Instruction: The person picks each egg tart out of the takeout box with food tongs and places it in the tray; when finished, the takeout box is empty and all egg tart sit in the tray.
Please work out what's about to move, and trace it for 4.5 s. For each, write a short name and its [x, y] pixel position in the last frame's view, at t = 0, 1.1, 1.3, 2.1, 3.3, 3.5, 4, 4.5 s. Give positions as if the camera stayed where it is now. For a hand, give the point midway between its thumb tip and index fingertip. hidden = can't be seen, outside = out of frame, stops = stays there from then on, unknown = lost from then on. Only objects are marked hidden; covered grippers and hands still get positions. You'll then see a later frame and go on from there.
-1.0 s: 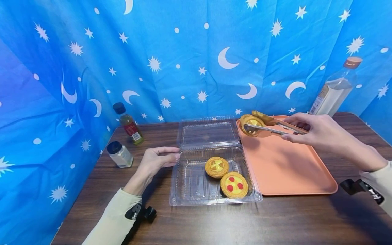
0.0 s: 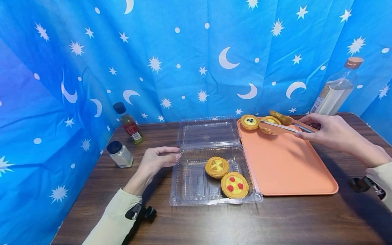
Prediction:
metal food tongs: [290, 125] [297, 124] [298, 122] [273, 127] [245, 157] [242, 160] [240, 162] [239, 163]
right hand: [299, 129] [307, 129] [308, 127] [285, 131] [254, 160] [251, 162] [247, 163] [245, 164]

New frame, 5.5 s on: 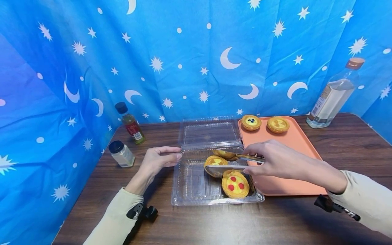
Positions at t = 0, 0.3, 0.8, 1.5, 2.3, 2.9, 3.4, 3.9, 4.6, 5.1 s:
metal food tongs: [238, 161] [238, 158] [245, 149] [261, 137] [276, 132] [278, 135] [278, 136] [278, 136] [279, 133] [269, 143]
egg tart with yellow fruit wedges: [216, 165] [216, 161] [220, 151] [235, 136] [253, 132] [256, 136] [257, 138] stops
right hand: [244, 164] [246, 161] [254, 153] [273, 141] [287, 134] [288, 139] [288, 141] [287, 142] [290, 136] [280, 146]

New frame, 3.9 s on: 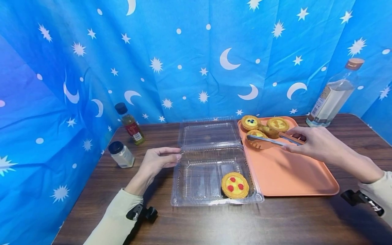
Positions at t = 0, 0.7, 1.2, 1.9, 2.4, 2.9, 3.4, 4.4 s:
metal food tongs: [278, 137] [278, 133] [269, 143] [256, 167] [253, 173] [250, 178] [249, 176] [254, 161]
egg tart with red strawberries: [235, 186] [235, 186] [235, 186] [235, 186] [235, 186] [235, 186] [233, 185] [232, 168]
right hand: [287, 143] [290, 137] [280, 146] [266, 167] [263, 173] [258, 178] [257, 178] [264, 163]

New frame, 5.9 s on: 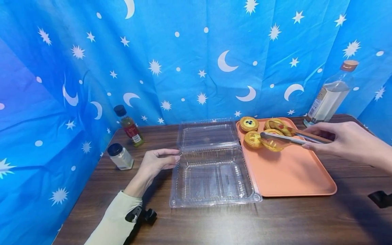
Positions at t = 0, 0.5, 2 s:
egg tart with red strawberries: [274, 140] [281, 142] [283, 143]

